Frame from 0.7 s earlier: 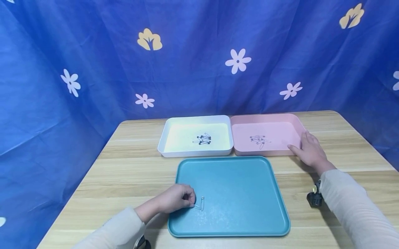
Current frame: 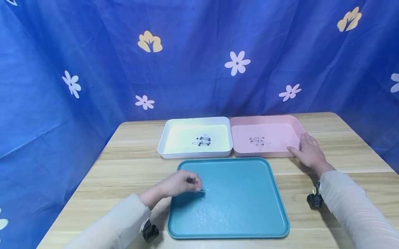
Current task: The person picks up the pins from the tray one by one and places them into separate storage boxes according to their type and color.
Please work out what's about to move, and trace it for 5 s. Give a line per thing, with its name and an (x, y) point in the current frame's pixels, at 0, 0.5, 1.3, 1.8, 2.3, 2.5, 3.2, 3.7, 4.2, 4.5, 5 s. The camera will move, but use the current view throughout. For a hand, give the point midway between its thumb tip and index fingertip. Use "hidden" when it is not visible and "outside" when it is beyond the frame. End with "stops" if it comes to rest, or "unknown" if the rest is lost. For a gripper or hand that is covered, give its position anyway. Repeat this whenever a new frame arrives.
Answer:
silver safety pin: (204, 191) (230, 165) (255, 142) (255, 142) (255, 145) (255, 146) (253, 145) hidden hidden hidden hidden
left hand: (190, 191) (214, 166) (241, 143) (243, 140) (244, 144) (245, 145) (244, 139) (230, 152) (210, 166) (202, 180) (195, 195)

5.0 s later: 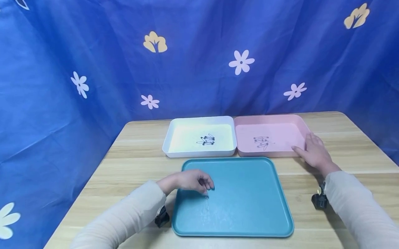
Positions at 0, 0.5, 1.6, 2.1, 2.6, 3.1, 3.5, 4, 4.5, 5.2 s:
silver safety pin: (206, 203) (206, 202) (216, 193) (238, 173) (257, 147) (263, 142) (262, 141) (260, 143) (257, 143) (256, 142)
left hand: (199, 193) (197, 201) (204, 188) (226, 169) (245, 146) (253, 138) (253, 139) (250, 140) (247, 140) (246, 139)

